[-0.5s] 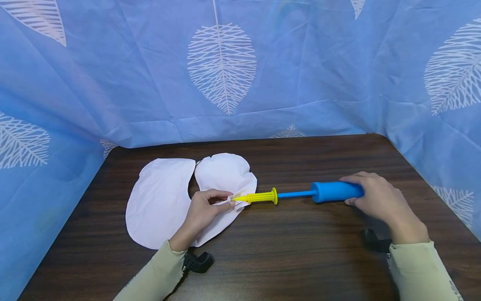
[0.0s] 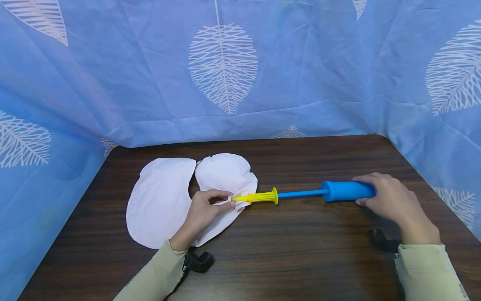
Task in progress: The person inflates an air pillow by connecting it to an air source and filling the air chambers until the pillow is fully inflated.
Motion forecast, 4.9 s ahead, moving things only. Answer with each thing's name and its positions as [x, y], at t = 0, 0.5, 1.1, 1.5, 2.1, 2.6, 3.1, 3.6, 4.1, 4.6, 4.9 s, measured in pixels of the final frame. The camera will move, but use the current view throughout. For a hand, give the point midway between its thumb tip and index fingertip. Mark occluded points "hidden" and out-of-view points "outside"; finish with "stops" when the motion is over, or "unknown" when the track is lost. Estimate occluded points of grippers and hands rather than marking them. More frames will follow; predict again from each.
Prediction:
blue and yellow hand pump: [323, 192] [321, 193] [304, 195] [286, 196] [285, 197] [304, 194] [316, 193] [322, 191] [321, 191] [310, 192] [296, 195]
right hand: [359, 190] [357, 190] [336, 192] [314, 194] [314, 194] [337, 191] [351, 189] [359, 189] [359, 189] [344, 188] [330, 191]

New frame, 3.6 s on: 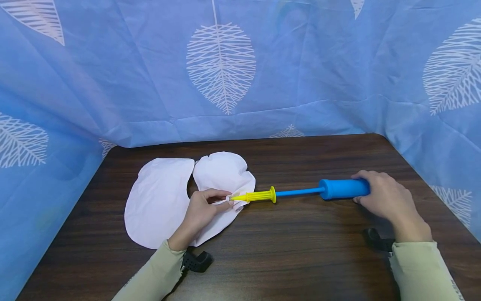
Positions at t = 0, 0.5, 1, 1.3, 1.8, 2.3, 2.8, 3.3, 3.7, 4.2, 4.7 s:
blue and yellow hand pump: [320, 190] [320, 190] [308, 191] [295, 194] [282, 196] [286, 196] [301, 193] [317, 192] [318, 191] [306, 192] [283, 195]
right hand: [357, 188] [357, 188] [343, 187] [328, 191] [309, 195] [314, 194] [335, 190] [352, 188] [355, 188] [339, 189] [311, 192]

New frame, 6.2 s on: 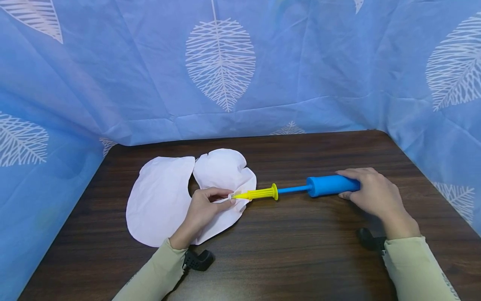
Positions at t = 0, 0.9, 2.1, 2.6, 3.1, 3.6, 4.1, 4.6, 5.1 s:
blue and yellow hand pump: [310, 187] [321, 186] [285, 192] [283, 192] [289, 192] [302, 190] [312, 188] [318, 188] [322, 187]
right hand: [345, 183] [358, 183] [315, 188] [311, 189] [321, 188] [336, 185] [347, 184] [353, 184] [360, 184]

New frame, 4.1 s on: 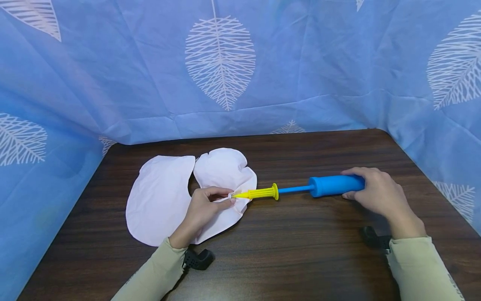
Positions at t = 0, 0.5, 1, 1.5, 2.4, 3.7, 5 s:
blue and yellow hand pump: [312, 187] [318, 187] [322, 186] [311, 189] [285, 192] [314, 187] [293, 189]
right hand: [347, 183] [353, 183] [360, 183] [346, 185] [315, 190] [349, 183] [326, 186]

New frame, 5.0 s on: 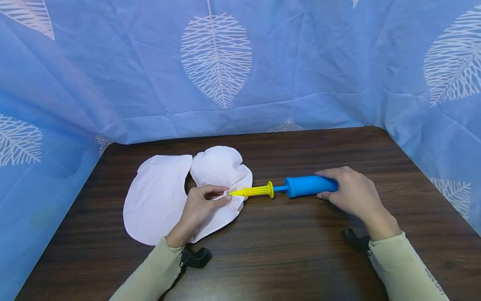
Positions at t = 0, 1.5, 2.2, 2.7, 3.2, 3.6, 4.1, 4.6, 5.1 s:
blue and yellow hand pump: [291, 187] [290, 187] [305, 185] [314, 184] [314, 184] [312, 184] [293, 187] [280, 189] [279, 189]
right hand: [324, 184] [322, 184] [340, 181] [350, 180] [351, 180] [348, 181] [326, 184] [309, 187] [308, 187]

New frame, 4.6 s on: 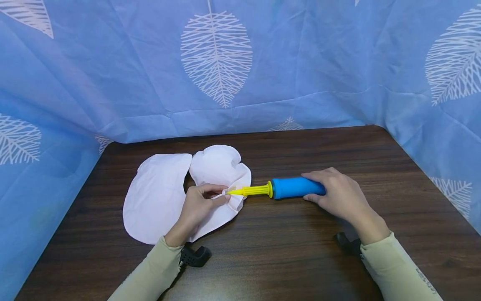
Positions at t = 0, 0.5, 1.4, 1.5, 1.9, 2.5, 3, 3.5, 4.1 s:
blue and yellow hand pump: [280, 189] [280, 189] [304, 185] [307, 185] [308, 185] [307, 186] [300, 187] [279, 189] [282, 189]
right hand: [310, 186] [308, 186] [339, 182] [341, 182] [344, 181] [343, 182] [335, 183] [308, 186] [313, 186]

